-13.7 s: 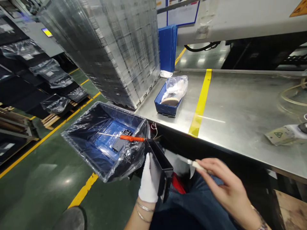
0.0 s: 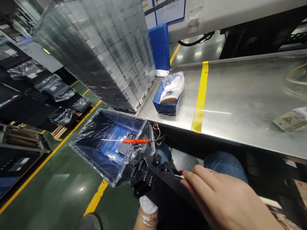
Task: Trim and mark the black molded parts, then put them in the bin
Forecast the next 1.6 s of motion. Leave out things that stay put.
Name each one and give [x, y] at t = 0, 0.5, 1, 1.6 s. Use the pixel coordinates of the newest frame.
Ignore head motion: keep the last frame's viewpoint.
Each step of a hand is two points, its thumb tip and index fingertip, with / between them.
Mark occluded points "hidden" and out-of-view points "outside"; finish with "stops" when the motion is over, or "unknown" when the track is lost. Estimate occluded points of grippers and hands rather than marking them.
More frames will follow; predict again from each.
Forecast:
black molded part: hidden hidden [168, 188] [148, 173]
slim metal trimming knife: [181, 177] [186, 157] [191, 160] [190, 213]
right hand: [192, 182]/[185, 185] [187, 157]/[183, 159] [199, 164]/[194, 167] [189, 208]/[185, 220]

